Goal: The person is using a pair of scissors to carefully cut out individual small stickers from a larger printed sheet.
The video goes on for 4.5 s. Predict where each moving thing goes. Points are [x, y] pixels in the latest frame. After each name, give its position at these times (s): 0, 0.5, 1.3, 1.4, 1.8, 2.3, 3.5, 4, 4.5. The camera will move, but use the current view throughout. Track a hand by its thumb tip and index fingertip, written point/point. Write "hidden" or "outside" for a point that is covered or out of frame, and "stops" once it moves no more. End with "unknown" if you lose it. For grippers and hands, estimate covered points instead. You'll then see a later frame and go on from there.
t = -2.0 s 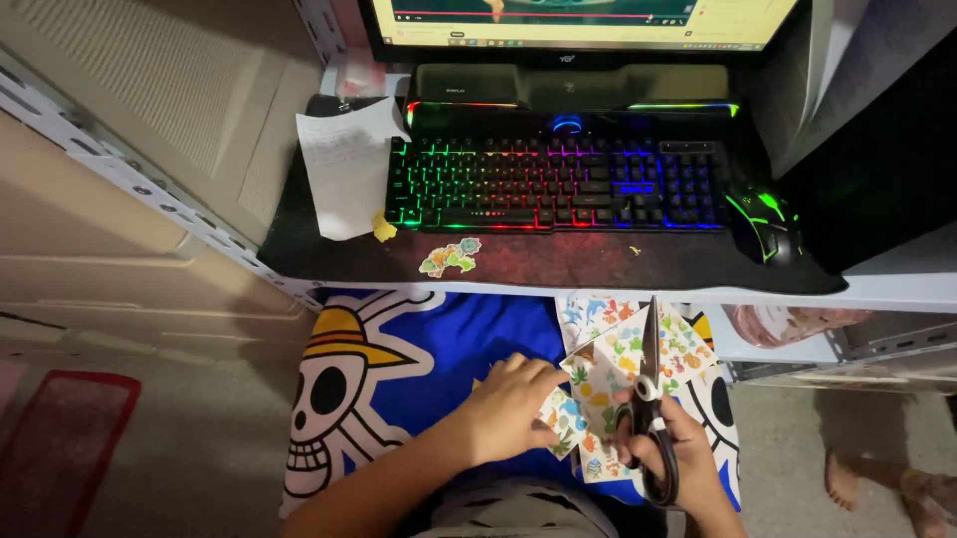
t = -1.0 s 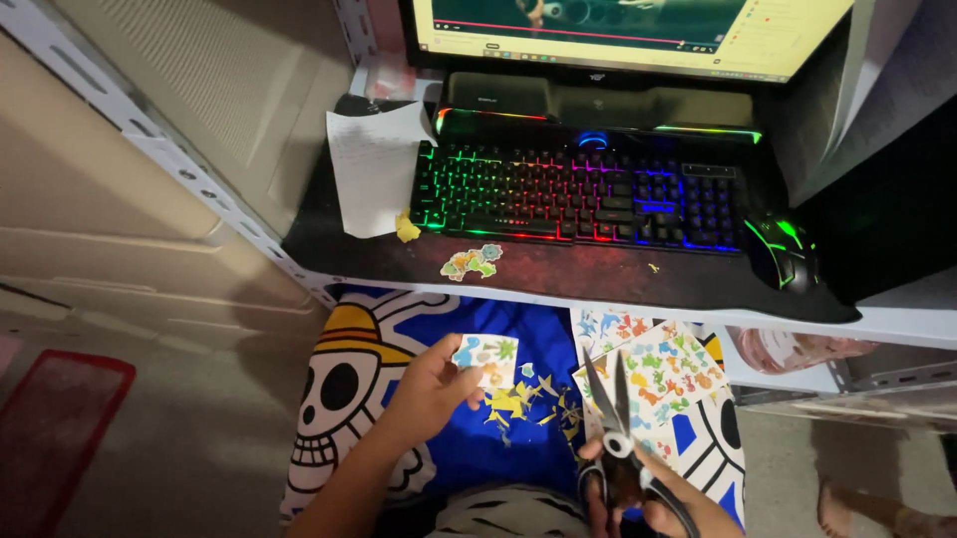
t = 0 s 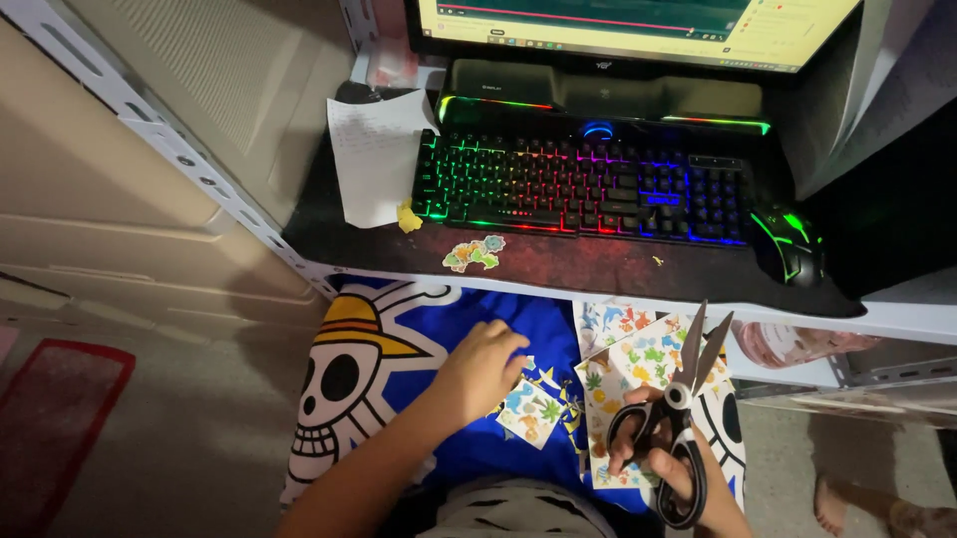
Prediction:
black and white scissors: [676, 400] [654, 403] [573, 406] stops
tiny blue-green sticker: [528, 362] [552, 355] [579, 367] [579, 367] [576, 365] [576, 363] [574, 359] stops
left hand: [523, 359]/[526, 343] [550, 356]/[546, 355] [575, 367]/[561, 372] [575, 371]/[559, 374] [574, 372]/[559, 380] [575, 371]/[561, 380] [567, 367]/[557, 375] [563, 364]/[551, 372] [561, 364]/[546, 372]
right hand: [650, 446]/[625, 396] [628, 454]/[598, 396] [560, 472]/[572, 392] [563, 471]/[571, 395] [572, 476]/[533, 414] [575, 469]/[534, 412] [590, 469]/[532, 417] [594, 466]/[539, 460] [592, 465]/[530, 439]

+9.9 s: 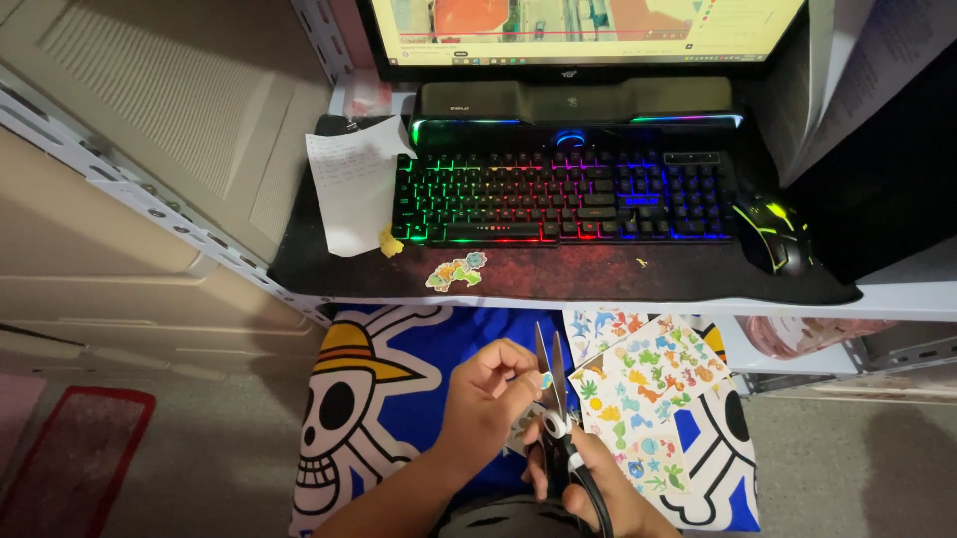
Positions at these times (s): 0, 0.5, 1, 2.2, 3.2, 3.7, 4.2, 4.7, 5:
left hand: [536, 378]/[526, 387] [542, 380]/[530, 388] [539, 379]/[529, 389] [538, 371]/[538, 370] [545, 382]/[530, 393] [544, 378]/[532, 392] stops

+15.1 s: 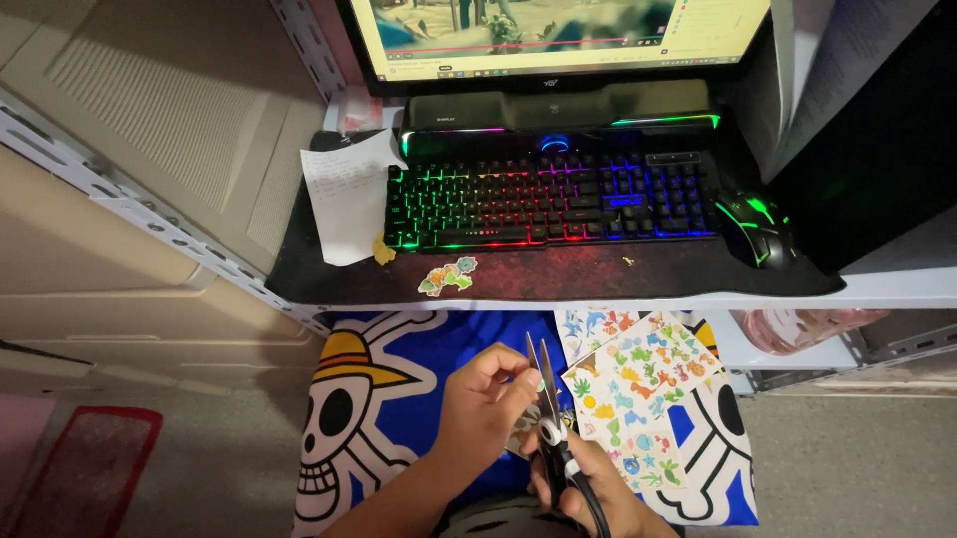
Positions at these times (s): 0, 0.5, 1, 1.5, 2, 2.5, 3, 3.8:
black and white scissors: [552, 433] [551, 436] [582, 423] [611, 409] [619, 416] [604, 424] [538, 460] [535, 428]
small piece of sticker sheet: [523, 436] [523, 436] [523, 436] [523, 436] [483, 419] [476, 373] [497, 376] [495, 386]
tiny blue-green sticker: [538, 384] [537, 385] [483, 322] [441, 274] stops
left hand: [535, 376]/[531, 385] [533, 376]/[530, 388] [442, 269]/[432, 277] [499, 396]/[499, 379] [473, 402]/[480, 401] [456, 377]/[459, 368] [492, 399]/[495, 378] [512, 417]/[510, 396]
right hand: [571, 498]/[523, 453] [570, 493]/[514, 448] [587, 468]/[545, 437] [611, 454]/[575, 415] [620, 459]/[585, 426] [589, 474]/[577, 435] [555, 536]/[510, 457] [547, 490]/[498, 433]

